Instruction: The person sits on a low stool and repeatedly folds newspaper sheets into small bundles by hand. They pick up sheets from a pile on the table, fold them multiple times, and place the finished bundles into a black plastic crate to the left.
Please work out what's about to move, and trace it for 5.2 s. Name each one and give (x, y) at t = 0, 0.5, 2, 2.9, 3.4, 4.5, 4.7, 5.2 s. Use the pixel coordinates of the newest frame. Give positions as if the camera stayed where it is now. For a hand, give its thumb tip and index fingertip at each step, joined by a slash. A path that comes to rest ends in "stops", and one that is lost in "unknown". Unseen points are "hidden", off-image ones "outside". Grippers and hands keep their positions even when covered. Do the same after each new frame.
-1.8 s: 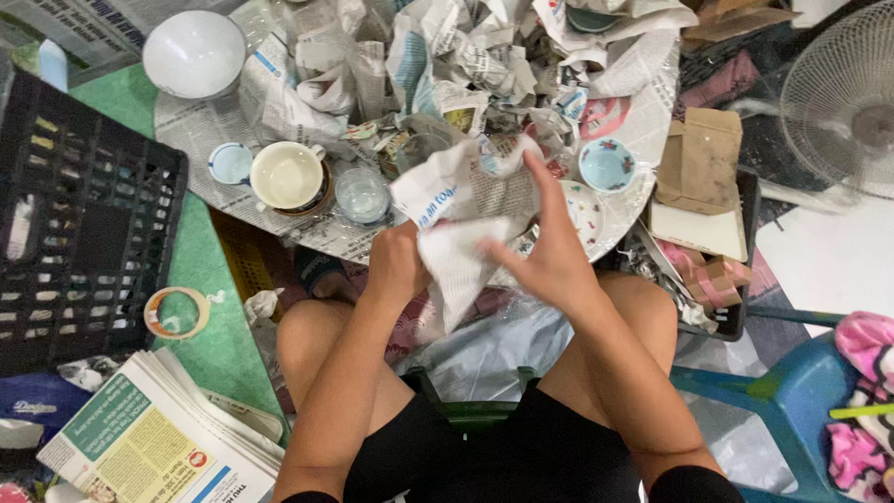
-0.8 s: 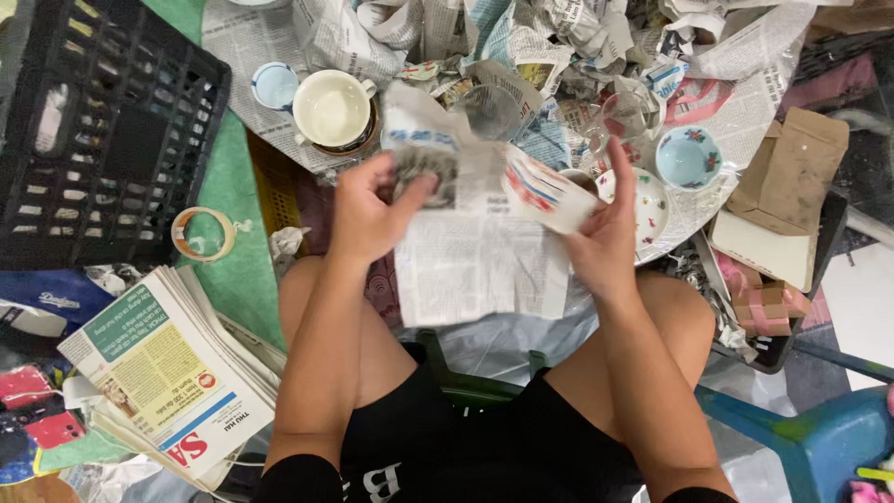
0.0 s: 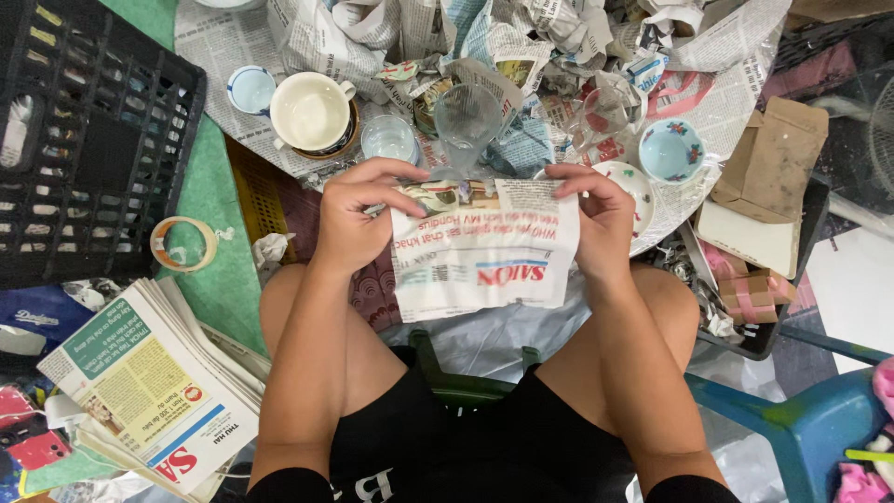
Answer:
newspaper sheet with red headline: (483, 249) (484, 238) (502, 243) (452, 247) (488, 232) (491, 226) (487, 221) (484, 261)
left hand: (403, 208)/(422, 204) (390, 216)/(418, 221) (452, 223)/(429, 224) (433, 205)/(421, 198) (455, 240)/(447, 227) (423, 201)/(439, 204) (419, 199)/(437, 202) (482, 232)/(479, 220)
right hand: (552, 197)/(558, 194) (584, 199)/(565, 192) (561, 181)/(562, 182) (550, 189)/(539, 179) (538, 200)/(543, 172) (549, 193)/(542, 181) (545, 195)/(556, 151) (502, 235)/(517, 190)

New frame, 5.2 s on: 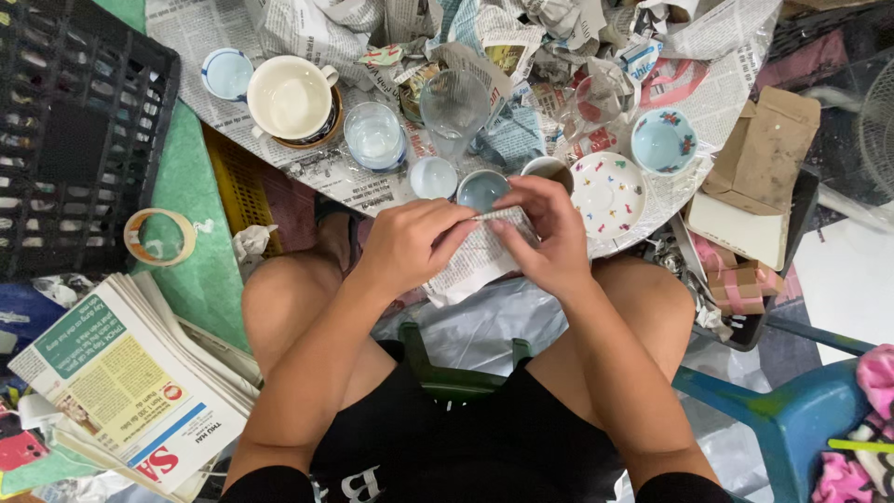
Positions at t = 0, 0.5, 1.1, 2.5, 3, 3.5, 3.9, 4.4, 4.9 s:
newspaper sheet with red headline: (478, 256) (487, 241) (502, 202) (487, 225) (482, 232) (480, 241) (468, 249) (477, 210) (485, 219)
left hand: (476, 226)/(473, 215) (455, 222)/(450, 216) (468, 209)/(460, 200) (460, 207)/(458, 198) (451, 220)/(453, 205) (463, 230)/(465, 208) (466, 218)/(463, 208) (451, 197)/(441, 188) (458, 221)/(467, 199)
right hand: (496, 229)/(512, 183) (529, 198)/(534, 201) (517, 219)/(553, 154) (509, 212)/(507, 191) (509, 208)/(502, 197) (503, 209)/(494, 204) (490, 217)/(488, 213) (488, 216)/(497, 193) (507, 216)/(507, 196)

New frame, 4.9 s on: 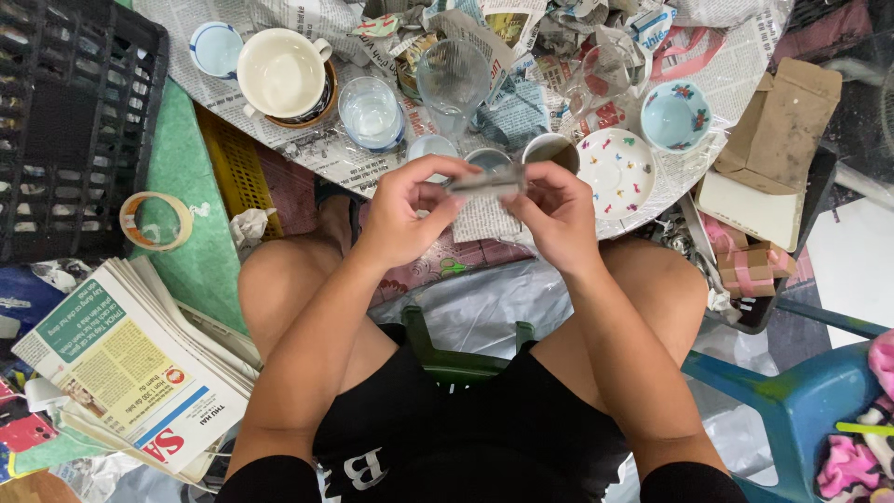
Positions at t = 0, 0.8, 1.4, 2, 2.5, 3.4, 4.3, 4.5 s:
newspaper sheet with red headline: (486, 203) (482, 201) (479, 199) (480, 202) (482, 215) (482, 214) outside outside
left hand: (458, 205)/(468, 182) (462, 200)/(463, 186) (462, 199)/(460, 185) (458, 187)/(463, 186) (471, 201)/(468, 194) (464, 209)/(471, 194) outside outside
right hand: (509, 200)/(510, 178) (488, 212)/(501, 163) (487, 212)/(486, 193) (501, 195)/(491, 202) (499, 195)/(489, 197) (502, 209)/(485, 177) (266, 427)/(237, 330) (260, 419)/(233, 334)

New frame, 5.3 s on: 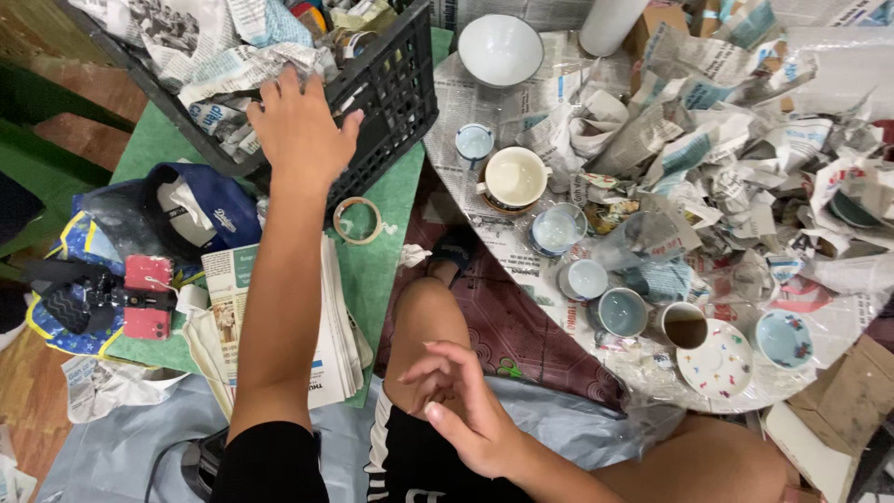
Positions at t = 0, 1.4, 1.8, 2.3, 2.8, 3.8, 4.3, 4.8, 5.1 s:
green plastic stool: (505, 475) (505, 475) (505, 475) (505, 475) (488, 485) hidden hidden (545, 413) (536, 416)
left hand: (358, 114)/(313, 73) (660, 368)/(699, 352) (655, 367)/(695, 348) (586, 288)/(596, 271) (514, 456)/(509, 452) (525, 440)/(520, 431) (526, 433)/(523, 419) (515, 417)/(516, 391) (501, 356)/(503, 354)
right hand: (433, 409)/(431, 347) (645, 294)/(678, 243) (646, 269)/(667, 233) (710, 274)/(706, 247) (621, 368)/(606, 349) (569, 377)/(554, 362) (554, 432)/(553, 444) (617, 444)/(619, 446) (583, 463)/(580, 460)

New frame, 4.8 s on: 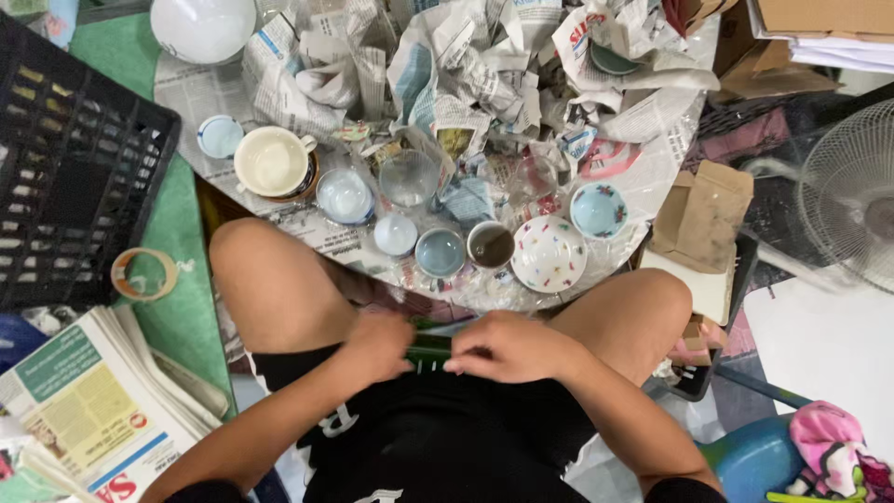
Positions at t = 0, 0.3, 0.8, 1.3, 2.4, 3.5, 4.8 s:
newspaper sheet with light blue panel: (415, 77) (415, 77) (415, 77) (415, 77) (534, 175) (460, 221) (559, 213)
left hand: (402, 367)/(396, 342) (360, 321)/(363, 318) (415, 380)/(422, 356) (449, 261)/(457, 239) (465, 265)/(475, 232) (432, 247)/(420, 240) (527, 292)/(527, 299)
right hand: (460, 365)/(469, 363) (486, 372)/(484, 370) (475, 352)/(469, 350) (458, 121)/(455, 97) (572, 185)/(574, 165) (494, 245)/(497, 236) (600, 206)/(619, 188)

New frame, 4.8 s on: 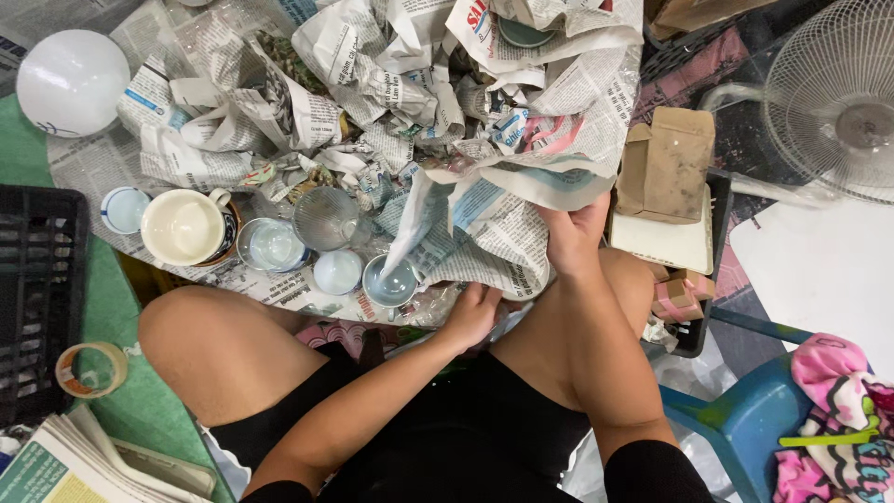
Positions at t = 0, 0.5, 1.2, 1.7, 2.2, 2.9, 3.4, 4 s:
newspaper sheet with light blue panel: (482, 224) (455, 235) (422, 257) (371, 295) (325, 278) (371, 282) (347, 299) (318, 273)
left hand: (498, 286)/(501, 292) (492, 286)/(496, 285) (380, 314)/(382, 298) (344, 264)/(348, 242) (333, 264)/(326, 244) (318, 245)/(321, 228) (302, 261)/(312, 272) (267, 236)/(267, 224)
right hand: (540, 193)/(557, 167) (502, 203)/(506, 180) (466, 229)/(467, 216) (457, 231)/(449, 207) (388, 291)/(382, 230) (462, 212)/(465, 203) (441, 242)/(461, 185) (437, 242)/(434, 213)

